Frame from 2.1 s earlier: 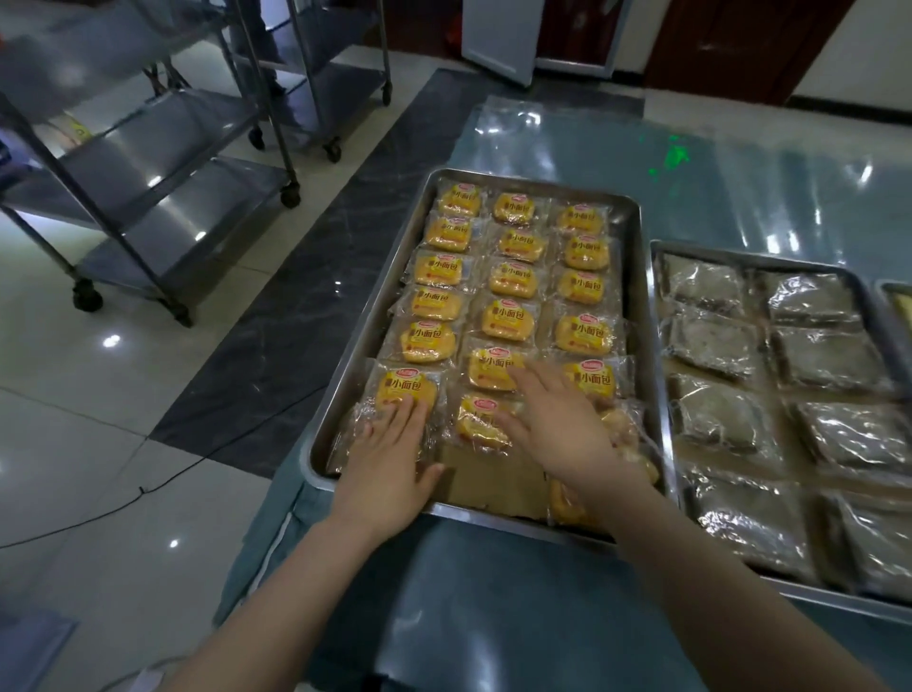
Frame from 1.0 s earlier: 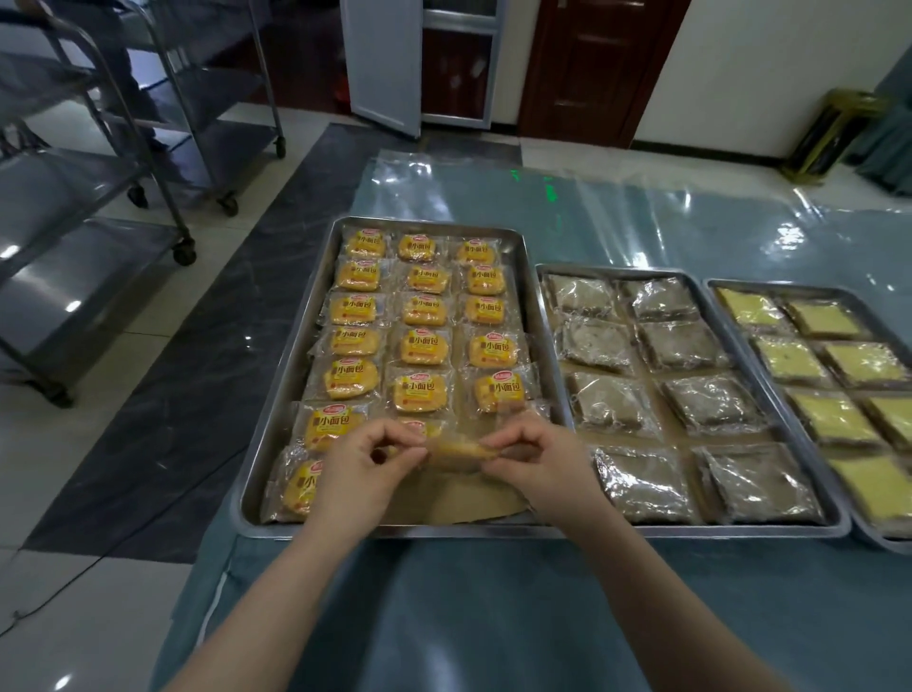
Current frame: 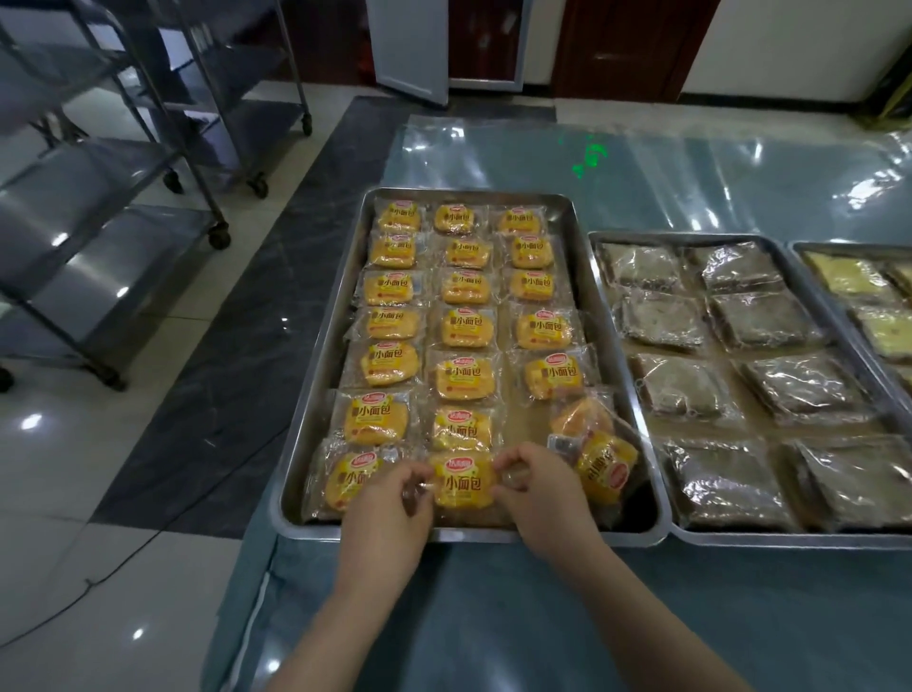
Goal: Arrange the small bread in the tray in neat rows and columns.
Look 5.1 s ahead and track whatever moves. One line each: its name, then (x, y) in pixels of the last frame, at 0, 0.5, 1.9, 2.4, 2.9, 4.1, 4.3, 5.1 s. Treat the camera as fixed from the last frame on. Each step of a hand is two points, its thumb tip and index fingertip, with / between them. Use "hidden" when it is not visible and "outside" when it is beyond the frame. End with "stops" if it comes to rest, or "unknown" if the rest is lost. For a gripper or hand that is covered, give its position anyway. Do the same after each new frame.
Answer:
yellow wrapped small bread: (462, 479) (472, 473) (485, 473) stops
yellow wrapped small bread: (606, 464) (591, 458) (566, 488) (571, 478) stops
yellow wrapped small bread: (580, 419) (580, 419) (580, 419) (582, 414) (572, 405) (579, 430) (581, 387) (561, 402)
left hand: (432, 492)/(441, 469) (432, 481)/(444, 464) (508, 473)/(505, 416) (513, 462)/(504, 404) (543, 411)/(543, 397) (541, 401)/(532, 365) (546, 397)/(524, 368) (491, 389)/(489, 352)
right hand: (488, 487)/(491, 471) (579, 463)/(576, 441) (563, 466)/(571, 430) (561, 422)/(583, 407) (586, 404)/(570, 384) (571, 422)/(562, 380) (591, 382)/(598, 382) (555, 391)/(561, 344)

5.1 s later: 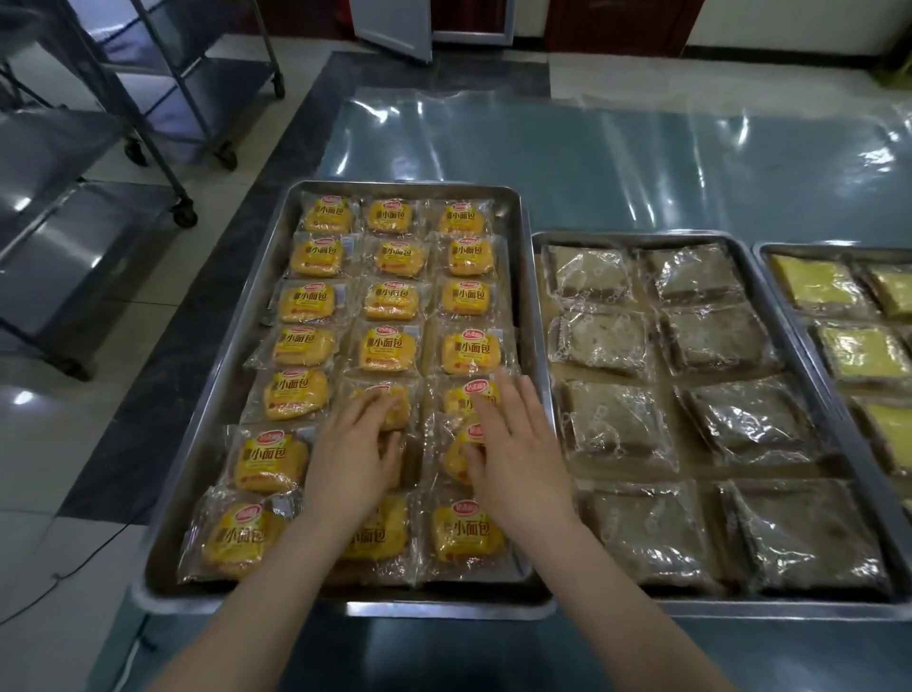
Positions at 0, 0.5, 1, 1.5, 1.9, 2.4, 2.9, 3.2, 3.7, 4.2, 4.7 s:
left hand: (397, 429)/(397, 386) (421, 425)/(409, 369) (404, 446)/(396, 385) (418, 476)/(403, 405) (422, 510)/(397, 432) (420, 507)/(391, 430) (418, 444)/(414, 388) (407, 413)/(405, 365) (425, 380)/(423, 334) (384, 368)/(378, 316) (278, 461)/(240, 397)
right hand: (462, 436)/(473, 381) (432, 423)/(450, 358) (443, 429)/(447, 368) (414, 500)/(447, 417) (421, 509)/(459, 419) (430, 487)/(460, 403) (436, 426)/(444, 372) (448, 369)/(449, 328) (444, 360)/(446, 325) (416, 341)/(411, 307) (306, 409)/(295, 379)

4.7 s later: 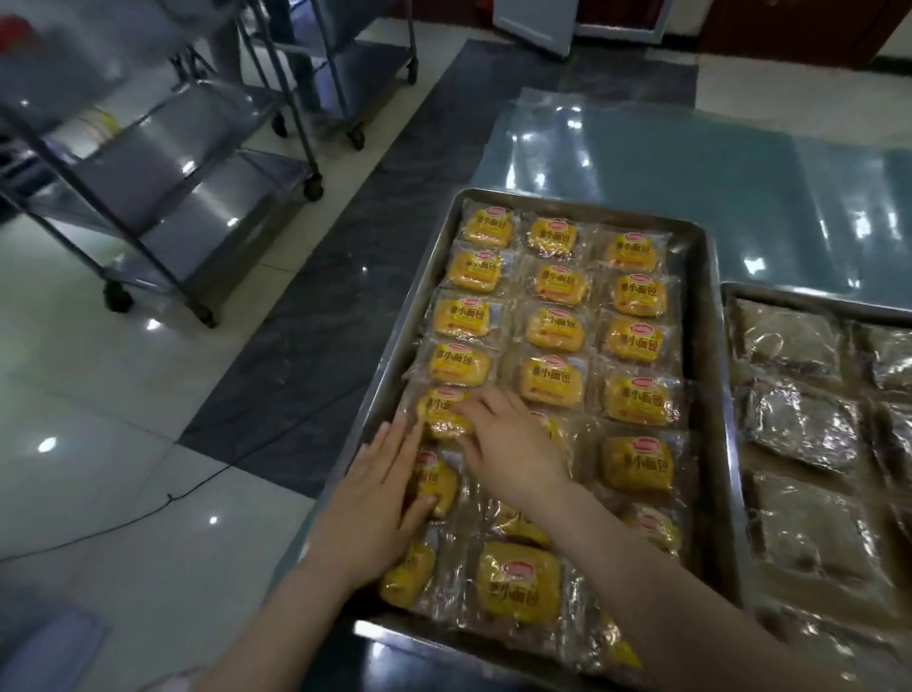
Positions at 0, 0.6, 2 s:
left hand: (435, 489)/(410, 416) (452, 529)/(448, 460) (501, 353)/(494, 306)
right hand: (463, 437)/(454, 402) (456, 459)/(430, 408) (519, 369)/(542, 321)

